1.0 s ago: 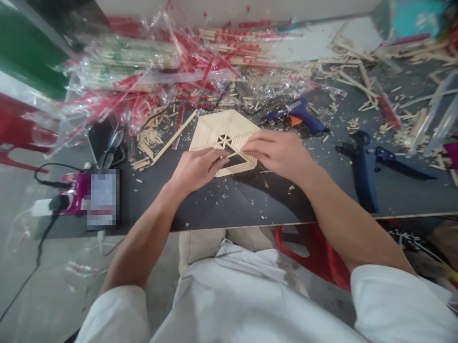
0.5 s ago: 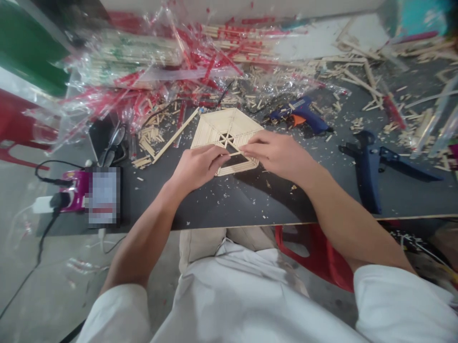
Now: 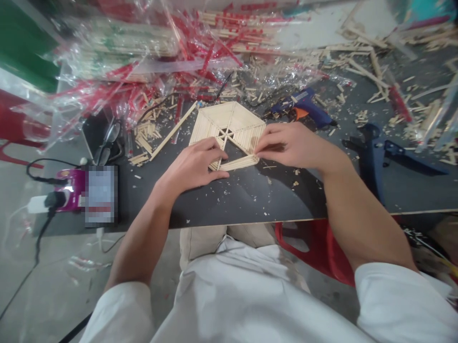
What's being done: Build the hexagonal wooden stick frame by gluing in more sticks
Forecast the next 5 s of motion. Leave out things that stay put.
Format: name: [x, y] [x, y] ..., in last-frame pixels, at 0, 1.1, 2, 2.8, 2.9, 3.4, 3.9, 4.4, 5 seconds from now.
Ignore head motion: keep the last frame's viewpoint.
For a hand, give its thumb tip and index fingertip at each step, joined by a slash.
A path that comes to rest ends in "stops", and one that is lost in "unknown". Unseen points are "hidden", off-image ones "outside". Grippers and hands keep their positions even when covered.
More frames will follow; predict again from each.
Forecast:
left hand: [226, 175]/[226, 161] [232, 153]/[229, 159] [238, 155]/[234, 162] [239, 157]/[230, 163] [239, 156]/[230, 162] [238, 156]/[228, 162] [238, 156]/[230, 163] [238, 160]/[234, 163] [244, 157]/[240, 158]

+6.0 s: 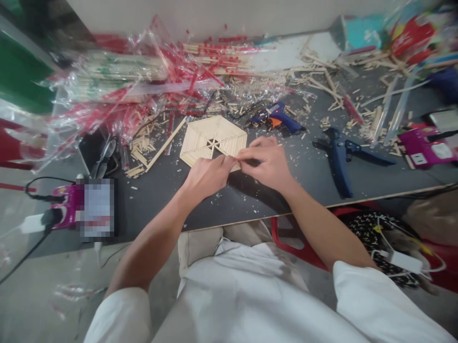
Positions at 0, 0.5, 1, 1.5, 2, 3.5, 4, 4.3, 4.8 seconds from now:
blue cutting pliers: [341, 154] [341, 154] [341, 154] [355, 152] [271, 171] [250, 167] [249, 165] [242, 158] [218, 180]
long wooden stick: [237, 160] [248, 154] [268, 146] [270, 138] [270, 123] [265, 133] [263, 132] [259, 129] [214, 162]
left hand: [226, 165]/[226, 166] [226, 163]/[224, 166] [229, 162]/[228, 163] [228, 159]/[228, 162] [231, 158]/[232, 155] [232, 158]/[230, 163] [231, 158]/[228, 164] [230, 157]/[226, 163] [200, 188]/[201, 192]
right hand: [240, 160]/[233, 163] [258, 156]/[246, 150] [334, 167]/[363, 147] [346, 169]/[357, 158] [274, 189]/[270, 178] [253, 187]/[255, 182] [248, 181]/[253, 184] [252, 172]/[258, 190] [229, 187]/[246, 204]

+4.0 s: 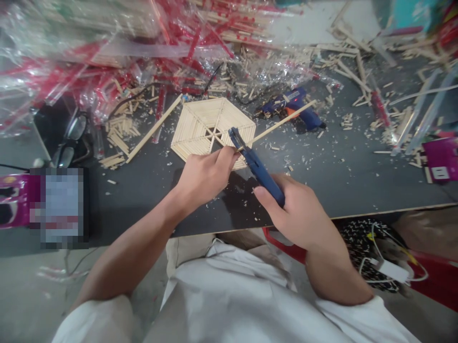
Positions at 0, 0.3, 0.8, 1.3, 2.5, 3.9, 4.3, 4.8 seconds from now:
blue cutting pliers: [257, 168] [251, 159] [216, 186] [177, 210] [349, 154] [353, 157] stops
long wooden stick: [278, 125] [272, 121] [212, 157] [169, 176] [163, 128] stops
left hand: [234, 155]/[228, 161] [233, 154]/[226, 160] [193, 189]/[194, 193] [153, 212]/[163, 212] [219, 161]/[223, 168] [215, 158]/[218, 166] [218, 160]/[218, 166] [221, 161]/[218, 166]
right hand: [253, 187]/[257, 188] [260, 177]/[262, 195] [229, 192]/[246, 212] [188, 215]/[211, 215] [340, 167]/[371, 154] [239, 141]/[234, 140] stops

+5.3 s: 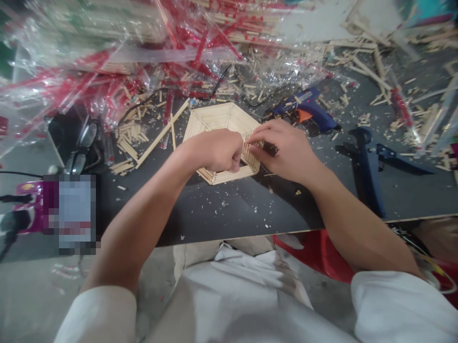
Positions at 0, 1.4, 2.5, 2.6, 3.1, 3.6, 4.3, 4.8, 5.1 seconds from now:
blue hot glue gun: [308, 106] [305, 99] [297, 87] [288, 94] [284, 97] [285, 95] [296, 90] [280, 103] [279, 104]
short wooden stick piece: hidden [240, 163] [222, 139] [222, 139] [223, 138] [224, 138] [222, 134] [216, 136] [219, 139]
left hand: [229, 168]/[228, 173] [231, 168]/[224, 172] [222, 140]/[224, 140] [222, 140]/[224, 139] [223, 141]/[226, 141] [225, 142]/[228, 143] [227, 136]/[224, 137] [217, 114]/[210, 133] [218, 114]/[212, 136]
right hand: [250, 148]/[245, 146] [299, 109]/[317, 102] [276, 114]/[285, 106] [270, 119]/[279, 110] [270, 120]/[277, 116] [271, 121]/[279, 118] [271, 119]/[289, 108] [264, 127]/[274, 118] [265, 126]/[272, 117]

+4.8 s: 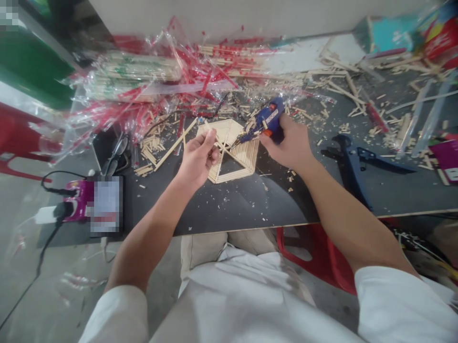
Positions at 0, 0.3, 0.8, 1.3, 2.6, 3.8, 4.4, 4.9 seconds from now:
blue hot glue gun: [268, 118] [267, 118] [268, 119] [272, 117] [283, 113] [286, 117] stops
short wooden stick piece: [218, 143] [221, 145] [221, 146] [222, 146] [227, 139] [224, 155] [223, 159] [223, 162]
left hand: [219, 127]/[214, 141] [220, 127]/[216, 143] [219, 130]/[215, 143] [220, 130]/[217, 143] [239, 145]/[227, 150] [219, 147]/[221, 147] [220, 150]/[223, 151] [221, 152]/[225, 152]
right hand: [258, 137]/[266, 129] [258, 136]/[265, 129] [259, 136]/[265, 129] [261, 136]/[266, 125] [275, 124]/[287, 112] [234, 167]/[229, 171] [230, 169]/[227, 174] [230, 172]/[226, 177]

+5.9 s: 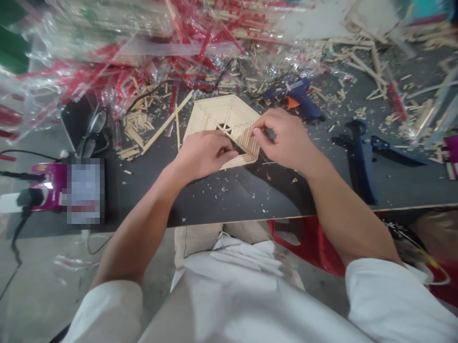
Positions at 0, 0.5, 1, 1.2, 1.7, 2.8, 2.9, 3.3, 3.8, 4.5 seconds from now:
right hand: [253, 131]/[251, 139] [251, 131]/[251, 134] [258, 119]/[257, 129] [257, 119]/[258, 130] [255, 128]/[258, 138] [257, 116]/[256, 128] [255, 118]/[259, 130] [250, 133]/[248, 134] [252, 130]/[249, 131] [247, 131]/[248, 129]

